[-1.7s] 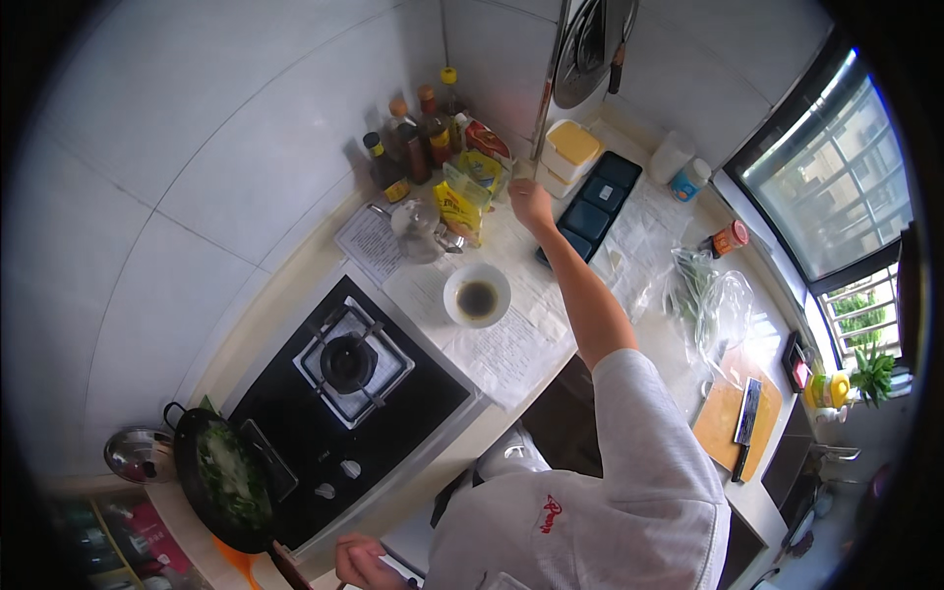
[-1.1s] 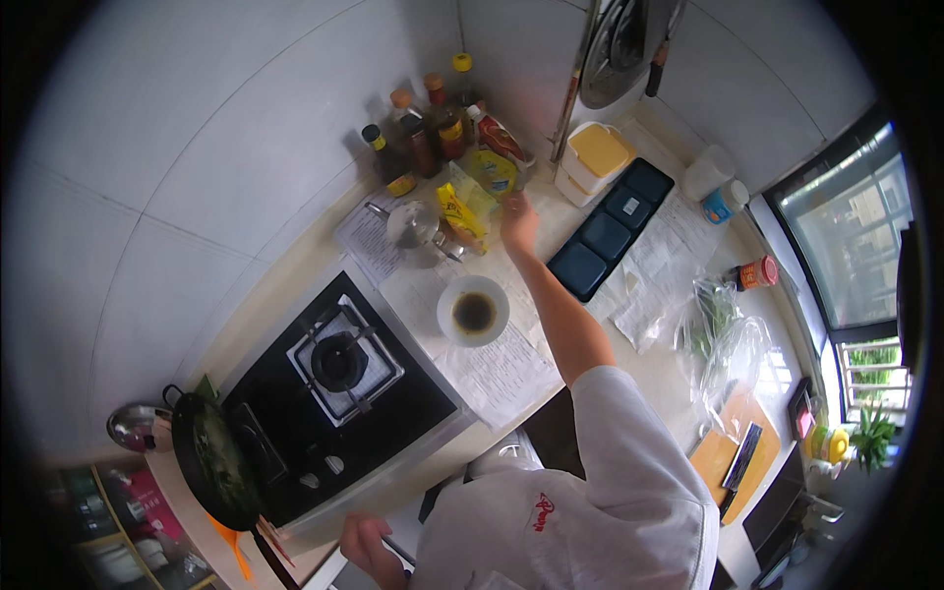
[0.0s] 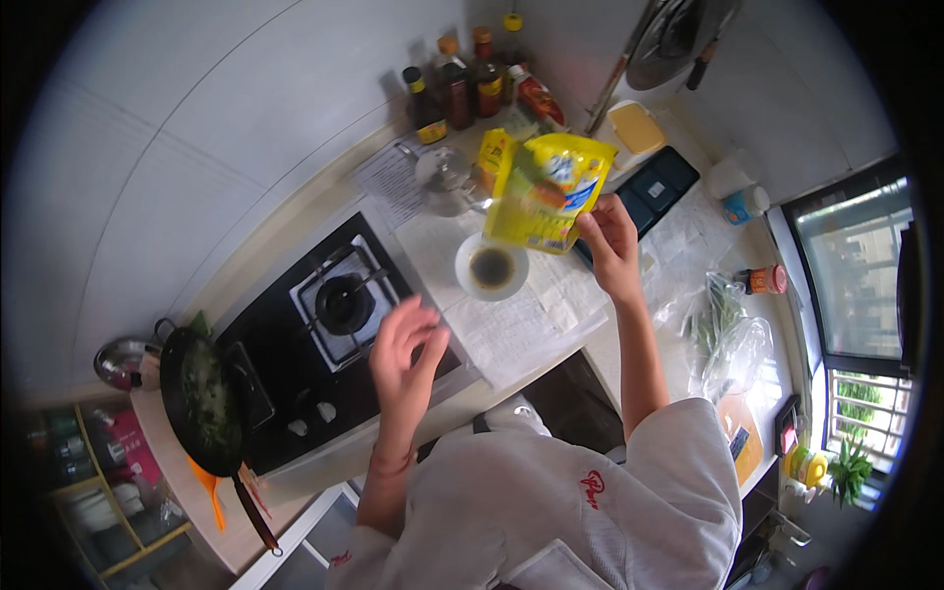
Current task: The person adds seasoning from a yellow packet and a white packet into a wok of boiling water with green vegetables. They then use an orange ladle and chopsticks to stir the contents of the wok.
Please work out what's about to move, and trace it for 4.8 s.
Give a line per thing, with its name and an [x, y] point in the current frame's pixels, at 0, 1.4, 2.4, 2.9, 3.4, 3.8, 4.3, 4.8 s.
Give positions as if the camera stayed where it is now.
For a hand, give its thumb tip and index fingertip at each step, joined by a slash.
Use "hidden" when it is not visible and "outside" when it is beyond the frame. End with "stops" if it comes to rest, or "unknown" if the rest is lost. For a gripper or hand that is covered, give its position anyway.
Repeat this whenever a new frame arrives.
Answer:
yellow seasoning packet: [549, 192] [189, 427] [156, 391] [151, 388] [148, 369] [151, 366] [142, 370] [162, 397]
left hand: [444, 333]/[419, 299] [250, 546]/[243, 541] [254, 530]/[255, 527] [255, 536]/[256, 532] [256, 531]/[257, 527] [282, 516]/[275, 505] [282, 512]/[268, 501] [280, 513]/[267, 502]
right hand: [576, 217]/[575, 213] [199, 431]/[195, 401] [167, 389]/[164, 375] [162, 386]/[158, 373] [156, 369]/[155, 352] [157, 363]/[156, 348] [148, 372]/[151, 354] [171, 397]/[171, 378]

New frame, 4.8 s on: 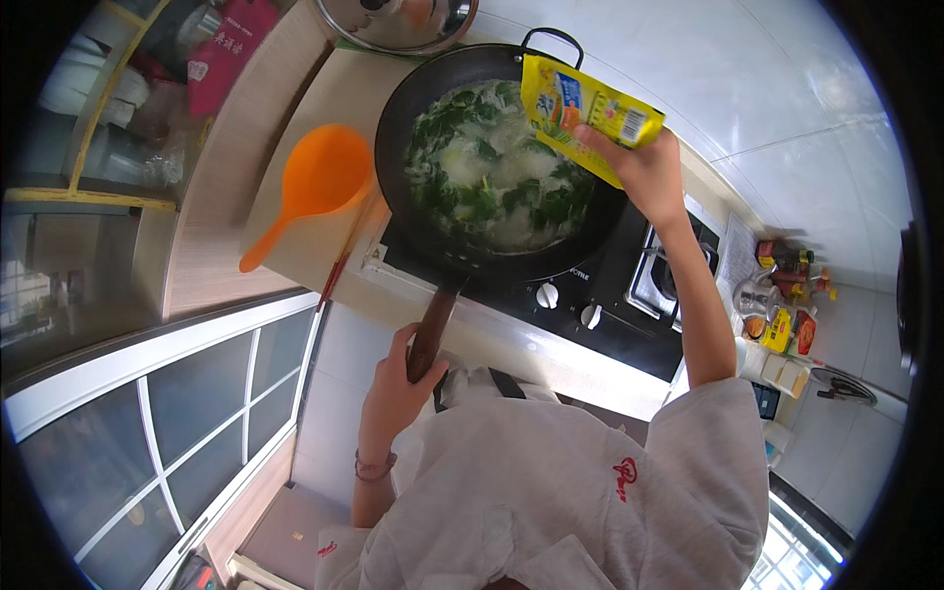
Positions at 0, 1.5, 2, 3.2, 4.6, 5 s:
yellow seasoning packet: [587, 118] [545, 89] [644, 181] [622, 110] [602, 240] [658, 508]
left hand: [444, 364]/[417, 327] [444, 362]/[420, 327] [445, 359]/[420, 323] [442, 359]/[420, 326] [428, 424]/[430, 400] [629, 473]/[636, 462]
right hand: [577, 131]/[591, 117] [547, 89]/[554, 88] [644, 189]/[648, 172] [623, 109]/[625, 105] [625, 258]/[600, 202] [634, 504]/[656, 476]

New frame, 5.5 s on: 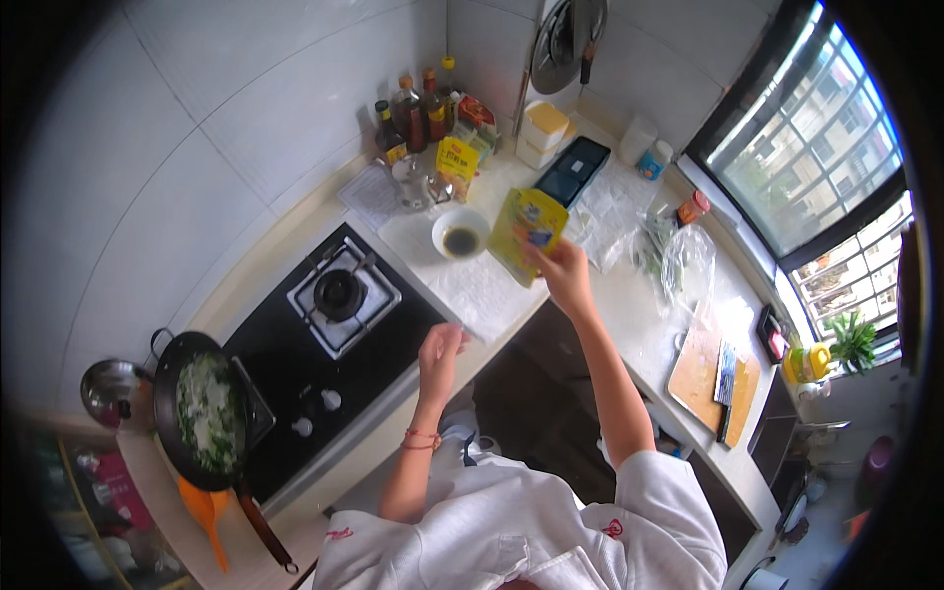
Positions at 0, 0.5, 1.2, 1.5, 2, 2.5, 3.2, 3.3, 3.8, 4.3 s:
yellow seasoning packet: [527, 233] [468, 158] [465, 154] [465, 154] [465, 154] [465, 154] [465, 154] [465, 154] hidden hidden
white seasoning packet with red trim: hidden hidden hidden [476, 166] [486, 151] [500, 147] [520, 178] [477, 209] [362, 507] [271, 422]
left hand: [457, 330]/[461, 329] [432, 327]/[437, 328] [494, 288]/[497, 290] [506, 241]/[500, 239] [504, 178]/[502, 157] [509, 172]/[508, 149] [517, 220]/[511, 215] [475, 258]/[470, 251] [395, 546]/[364, 542] [358, 576]/[345, 574]
right hand: [526, 247]/[528, 241] [466, 192]/[472, 194] [501, 182]/[496, 181] [478, 178]/[480, 174] [482, 173]/[487, 168] [517, 170]/[518, 168] [560, 162]/[562, 157] [525, 189]/[527, 172] [386, 519]/[342, 503] [284, 445]/[276, 408]

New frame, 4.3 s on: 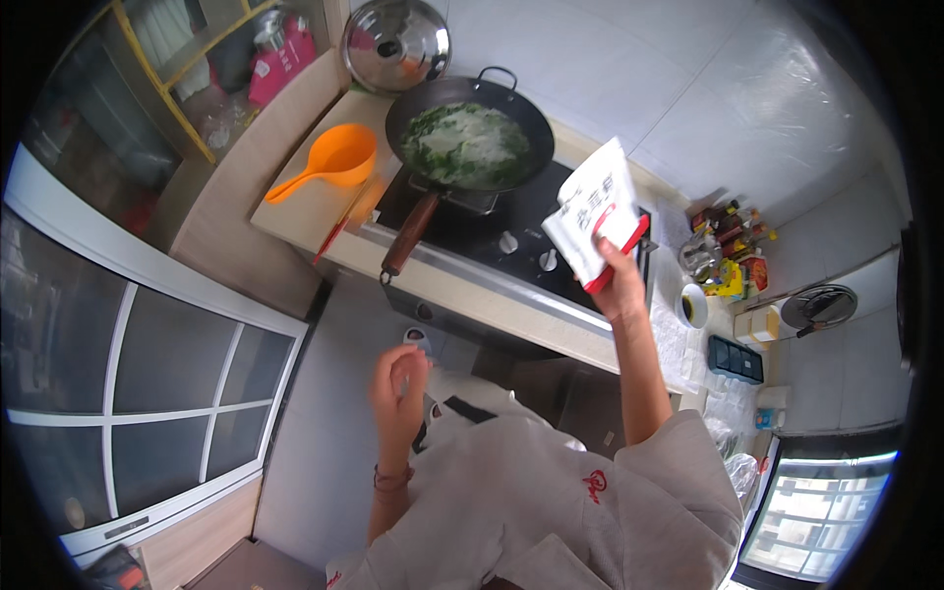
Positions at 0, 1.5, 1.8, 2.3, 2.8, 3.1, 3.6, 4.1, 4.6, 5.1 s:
white seasoning packet with red trim: [597, 215] [544, 75] [550, 71] [555, 75] [567, 83] [558, 91] [525, 82] [523, 116] [530, 97] [532, 98]
left hand: [425, 364]/[415, 348] [340, 209]/[342, 203] [350, 217]/[352, 212] [373, 229]/[376, 224] [401, 258]/[399, 264] [418, 269]/[410, 278] [397, 248]/[396, 261] [383, 249]/[386, 263] [407, 255]/[403, 269] [425, 266]/[406, 275]
right hand: [601, 235]/[595, 215] [539, 92]/[548, 93] [542, 90]/[551, 87] [552, 87]/[561, 89] [563, 93]/[572, 98] [562, 99]/[569, 101] [529, 96]/[537, 95] [526, 132]/[533, 127] [525, 112]/[531, 111] [533, 111]/[540, 111]

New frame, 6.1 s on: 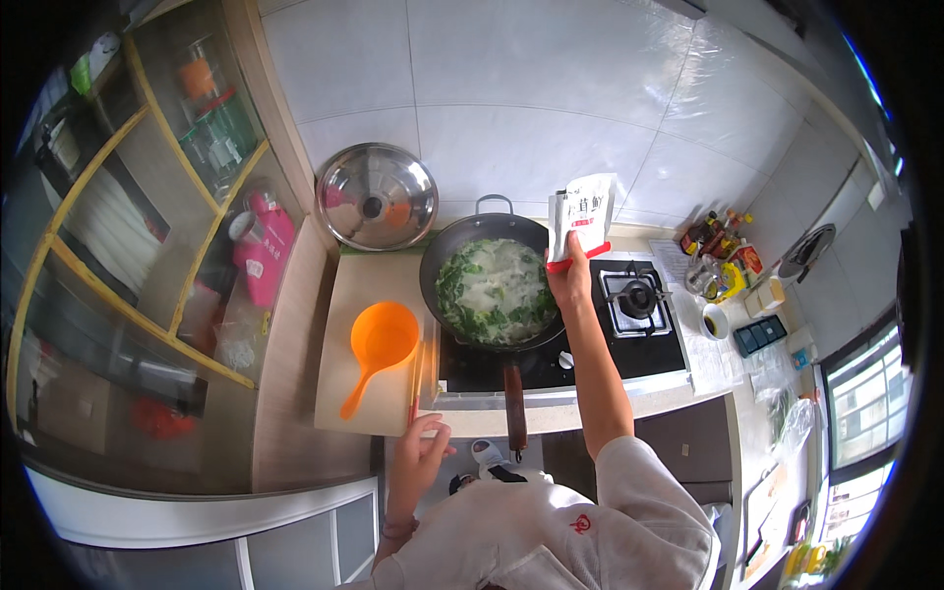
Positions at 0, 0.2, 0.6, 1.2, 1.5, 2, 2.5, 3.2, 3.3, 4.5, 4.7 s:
yellow seasoning packet: hidden hidden hidden hidden [707, 280] [707, 280] [706, 273] [732, 271] [732, 271] hidden hidden
white seasoning packet with red trim: [581, 220] [597, 261] [653, 420] [753, 336] [735, 284] [729, 320] [725, 303] hidden hidden hidden hidden
left hand: [445, 431]/[441, 420] [476, 442]/[474, 426] [625, 417]/[632, 414] [694, 383]/[692, 384] [675, 381]/[673, 384] [735, 295]/[734, 285] [721, 284]/[720, 276] [746, 309]/[742, 306] [748, 316]/[744, 314] [631, 398]/[629, 391] [622, 399]/[619, 393]
right hand: [571, 231]/[570, 221] [583, 275]/[581, 257] [653, 463]/[662, 421] [757, 348]/[753, 348] [739, 297]/[737, 296] [732, 336]/[733, 328] [727, 321]/[729, 308] [732, 319]/[735, 315] [733, 325]/[735, 320] [679, 383]/[675, 379] [685, 372]/[679, 368]

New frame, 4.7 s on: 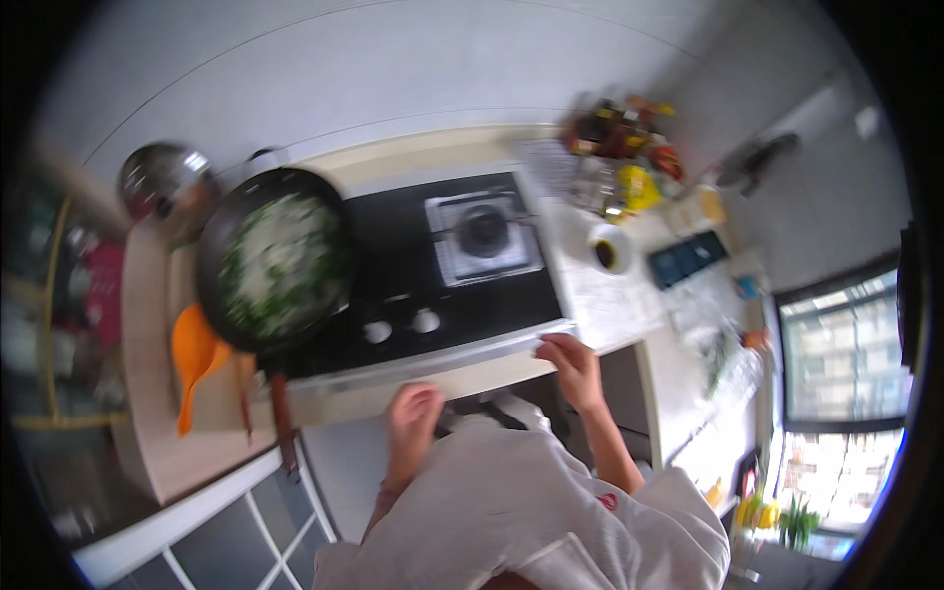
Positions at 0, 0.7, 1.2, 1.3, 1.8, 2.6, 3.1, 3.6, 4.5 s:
orange plastic ladle: [196, 351] [196, 351] [196, 351] [196, 351] [201, 342] [161, 369] [239, 270] [344, 262] [321, 243]
left hand: [441, 395]/[437, 386] [438, 368]/[429, 363] [196, 441]/[174, 439] [193, 412]/[163, 406] [199, 403]/[181, 391] [182, 470]/[187, 443] [239, 397]/[232, 386] stops
right hand: [549, 346]/[543, 338] [560, 267]/[553, 276] [426, 390]/[416, 393] [386, 403]/[380, 402] [246, 476]/[250, 471] [161, 415]/[165, 419] [206, 352]/[216, 371] [309, 333]/[319, 346] [290, 313]/[301, 318]

